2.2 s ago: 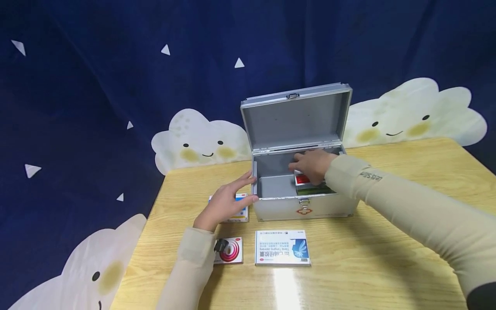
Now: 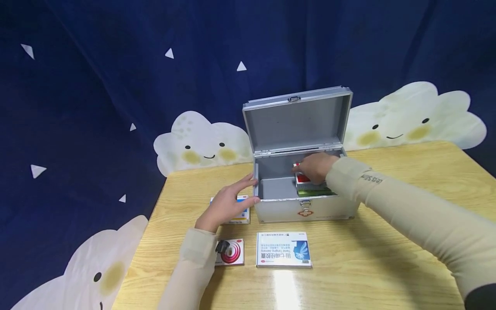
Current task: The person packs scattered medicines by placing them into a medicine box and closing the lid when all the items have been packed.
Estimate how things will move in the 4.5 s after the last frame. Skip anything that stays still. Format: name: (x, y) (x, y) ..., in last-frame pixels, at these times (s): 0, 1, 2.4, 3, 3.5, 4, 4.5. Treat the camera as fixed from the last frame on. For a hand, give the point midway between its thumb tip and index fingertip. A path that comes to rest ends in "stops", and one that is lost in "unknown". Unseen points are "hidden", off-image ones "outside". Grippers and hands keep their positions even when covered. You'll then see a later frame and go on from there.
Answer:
right hand: (305, 174) (307, 167) (320, 184) (298, 211) (285, 229) (283, 235) (280, 240)

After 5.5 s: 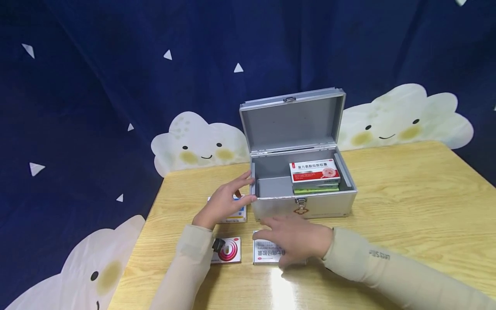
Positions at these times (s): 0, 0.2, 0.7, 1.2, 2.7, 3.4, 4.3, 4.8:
white and blue capsule box: (279, 246) (279, 246) (279, 246) (280, 246) (280, 245) (282, 244) (287, 243) (290, 244)
right hand: (268, 251) (266, 252) (268, 254) (270, 253) (269, 249) (272, 249) (277, 247) (279, 248)

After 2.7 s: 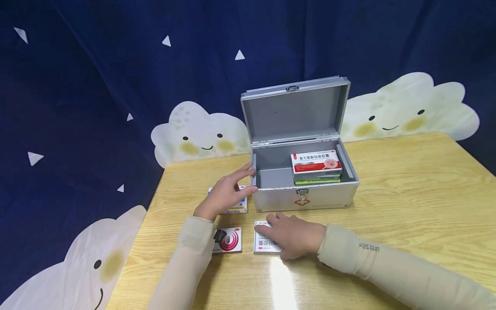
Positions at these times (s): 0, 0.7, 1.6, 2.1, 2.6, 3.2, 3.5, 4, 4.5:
white and blue capsule box: (281, 237) (283, 236) (288, 234) (290, 235) (294, 237) (300, 235) (301, 235) (303, 232) (306, 228)
right hand: (270, 240) (273, 240) (277, 238) (280, 239) (284, 241) (290, 238) (291, 238) (293, 237) (296, 234)

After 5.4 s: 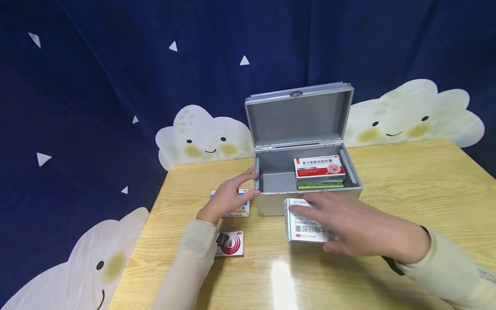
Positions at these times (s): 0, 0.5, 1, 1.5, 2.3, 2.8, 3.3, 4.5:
white and blue capsule box: (320, 220) (326, 211) (330, 206) (330, 201) (328, 189) (327, 183) (328, 177) (323, 164)
right hand: (308, 228) (313, 219) (317, 212) (317, 206) (319, 194) (318, 187) (318, 183) (317, 168)

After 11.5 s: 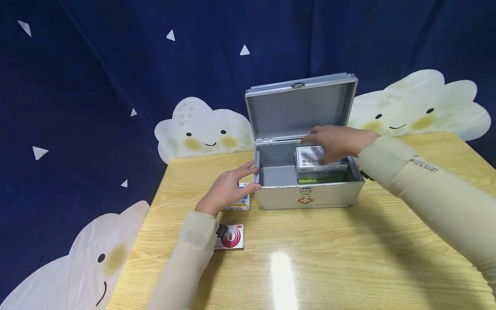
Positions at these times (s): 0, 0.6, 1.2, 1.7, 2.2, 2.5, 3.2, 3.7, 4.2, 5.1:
left hand: (262, 176) (262, 176) (257, 177) (251, 187) (249, 190) (246, 191) (239, 195) (233, 193) (246, 188) (247, 197)
right hand: (312, 153) (326, 156) (356, 167) (358, 170) (356, 168) stops

